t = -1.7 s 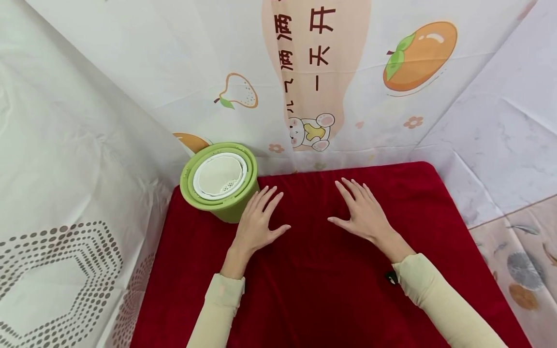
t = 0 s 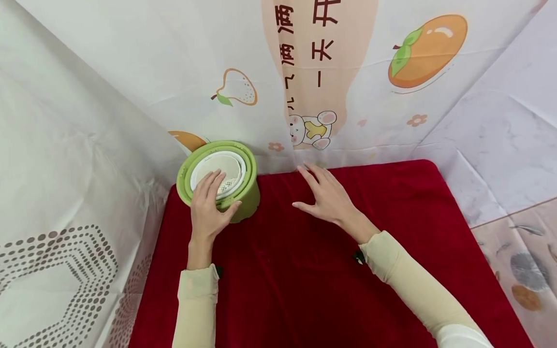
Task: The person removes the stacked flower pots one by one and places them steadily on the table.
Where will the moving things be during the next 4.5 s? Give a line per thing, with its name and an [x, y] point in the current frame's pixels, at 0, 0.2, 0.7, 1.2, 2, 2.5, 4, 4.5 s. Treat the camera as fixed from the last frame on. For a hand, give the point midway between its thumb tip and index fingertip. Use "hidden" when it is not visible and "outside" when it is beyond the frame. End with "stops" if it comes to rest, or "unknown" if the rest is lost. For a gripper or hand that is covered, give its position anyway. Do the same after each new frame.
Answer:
left hand: [229, 187] [219, 180] [199, 174] [191, 172] [185, 169] stops
right hand: [294, 186] [284, 180] [272, 172] [257, 170] [242, 170] [238, 171] [228, 188] [227, 191]

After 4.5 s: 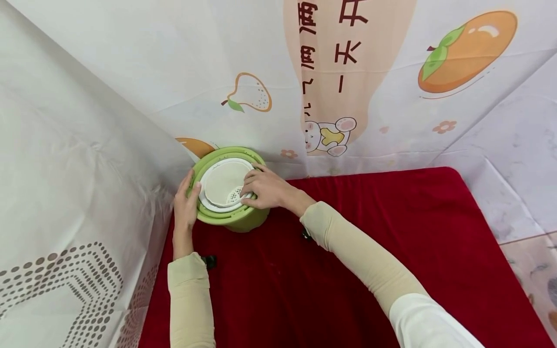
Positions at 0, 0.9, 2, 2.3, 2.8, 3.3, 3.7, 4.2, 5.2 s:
cream ribbed flower pot: [226, 183] [227, 183] [224, 177] [224, 174] [225, 173] [228, 174] [235, 166] [255, 159] [289, 162]
right hand: [237, 202] [236, 200] [235, 191] [234, 187] [234, 186] [238, 182] [244, 182] [261, 182] [289, 186]

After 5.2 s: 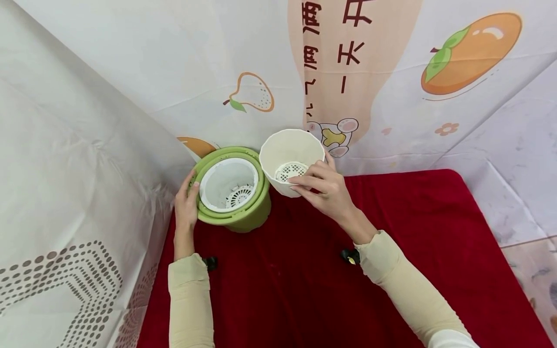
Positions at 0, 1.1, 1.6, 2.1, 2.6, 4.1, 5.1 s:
cream ribbed flower pot: [291, 162] [342, 178] [357, 181] [378, 181] [392, 182] [415, 179] [415, 180]
right hand: [290, 186] [336, 192] [353, 196] [374, 195] [388, 193] [410, 192] [422, 185]

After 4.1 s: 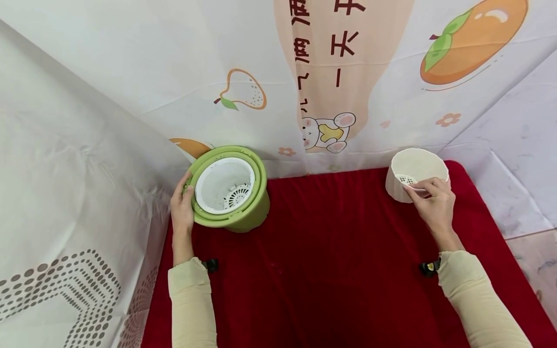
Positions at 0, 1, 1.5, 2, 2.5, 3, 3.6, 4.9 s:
right hand: [411, 188] [423, 180] [411, 174] [388, 173] [360, 171] [329, 174] [314, 174] [277, 171]

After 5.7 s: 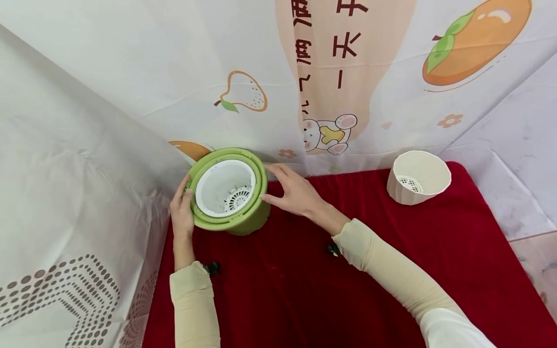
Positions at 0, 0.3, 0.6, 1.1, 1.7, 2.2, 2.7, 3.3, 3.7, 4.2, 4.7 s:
right hand: [259, 182] [254, 185] [250, 186] [246, 189] [244, 194] [244, 199] [244, 201] stops

